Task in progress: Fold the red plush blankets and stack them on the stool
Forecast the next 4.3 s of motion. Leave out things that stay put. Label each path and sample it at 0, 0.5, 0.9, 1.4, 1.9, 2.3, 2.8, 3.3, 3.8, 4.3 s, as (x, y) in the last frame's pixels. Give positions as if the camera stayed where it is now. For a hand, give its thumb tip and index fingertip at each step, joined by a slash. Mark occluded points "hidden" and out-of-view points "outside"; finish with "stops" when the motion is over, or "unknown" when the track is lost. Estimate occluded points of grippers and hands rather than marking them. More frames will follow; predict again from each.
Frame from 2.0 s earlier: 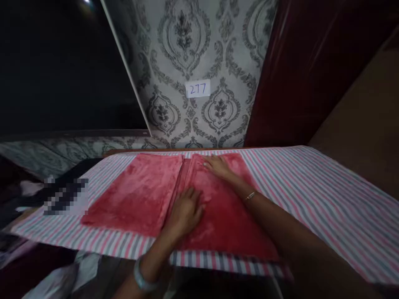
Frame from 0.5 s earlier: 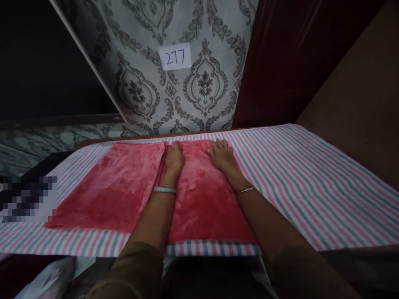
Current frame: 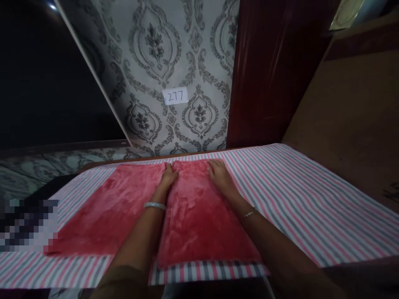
red plush blanket: (163, 208) (164, 208) (186, 204) (206, 204) (208, 199) (198, 201) (195, 200) stops
right hand: (208, 170)/(205, 164) (184, 250)/(168, 235) (302, 191)/(292, 186) (347, 225)/(342, 214) (338, 190)/(343, 177) (283, 162)/(285, 159) (284, 160)/(288, 162) (284, 161)/(289, 164) (284, 160)/(292, 167) (294, 169)/(300, 172)

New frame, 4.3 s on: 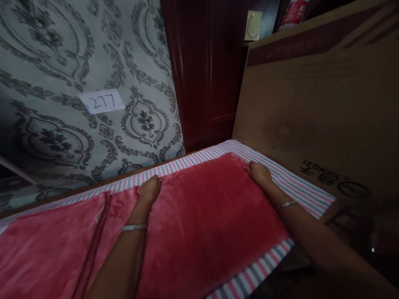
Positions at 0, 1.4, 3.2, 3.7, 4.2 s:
red plush blanket: (152, 239) (144, 242) (151, 248) (146, 243) (141, 257)
left hand: (162, 178)/(158, 181) (192, 207)/(189, 188) (146, 197)/(132, 190) (146, 194)/(132, 186) (136, 189)/(135, 180)
right hand: (245, 166)/(250, 167) (282, 197)/(284, 201) (239, 158)/(244, 164) (266, 185)/(270, 188) (285, 192)/(273, 187)

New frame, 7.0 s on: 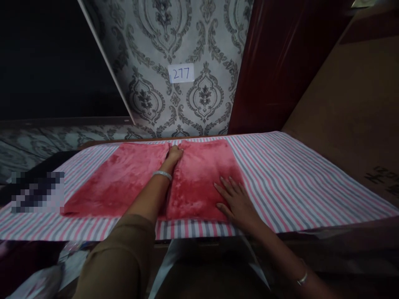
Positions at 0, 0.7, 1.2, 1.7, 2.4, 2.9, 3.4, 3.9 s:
red plush blanket: (167, 179) (163, 183) (162, 185) (164, 182) (166, 177) stops
right hand: (217, 201)/(214, 183) (208, 147)/(212, 141) (208, 152)/(211, 145) (209, 152)/(212, 145) (211, 183)/(212, 167) (218, 188)/(216, 173) (216, 222)/(208, 197) (192, 216)/(189, 212)

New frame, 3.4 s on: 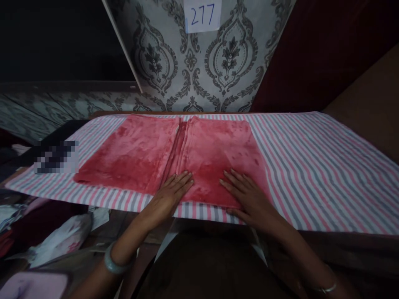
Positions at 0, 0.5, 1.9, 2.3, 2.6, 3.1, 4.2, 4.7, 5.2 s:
left hand: (177, 194)/(195, 180) (187, 198)/(198, 178) (184, 197)/(196, 177) (184, 196)/(196, 177) (184, 196)/(196, 176) (185, 197)/(191, 176) (182, 191)/(188, 171) (206, 178)/(204, 157) (223, 147)/(217, 134)
right hand: (225, 207)/(220, 181) (201, 200)/(198, 195) (234, 209)/(234, 218) (234, 184)/(228, 185) (238, 182)/(233, 186) (224, 213)/(226, 221) (232, 185)/(221, 178) (223, 176)/(220, 159) (223, 176)/(220, 159)

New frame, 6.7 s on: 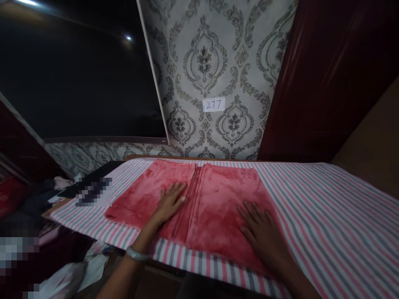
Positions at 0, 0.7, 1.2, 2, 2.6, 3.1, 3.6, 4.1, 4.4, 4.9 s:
red plush blanket: (190, 203) (191, 204) (187, 206) (177, 194) (169, 192) (167, 195) (172, 194) (214, 193) (223, 203) (235, 200)
left hand: (182, 196)/(183, 185) (128, 195)/(124, 202) (117, 205)/(118, 203) (114, 220)/(116, 210) (111, 215)/(116, 213) (116, 210)/(107, 209) (115, 201)/(109, 200) (245, 218)/(253, 202) (256, 243)/(263, 222) (270, 237)/(280, 228)
right hand: (242, 225)/(236, 208) (256, 220)/(250, 209) (198, 175)/(193, 172) (159, 166)/(160, 165) (156, 164)/(159, 166) (158, 170)/(148, 167) (162, 157)/(159, 159) (234, 150)/(230, 149) (257, 169)/(251, 163) (254, 165)/(254, 154)

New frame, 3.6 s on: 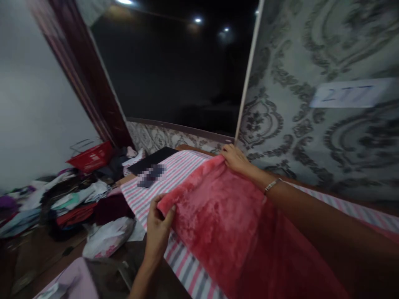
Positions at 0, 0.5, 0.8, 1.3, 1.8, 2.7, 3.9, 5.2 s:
red plush blanket: (252, 233) outside outside outside outside hidden hidden hidden
right hand: (225, 157)/(219, 158) (398, 190)/(381, 183) outside outside outside outside outside (386, 235)/(392, 218)

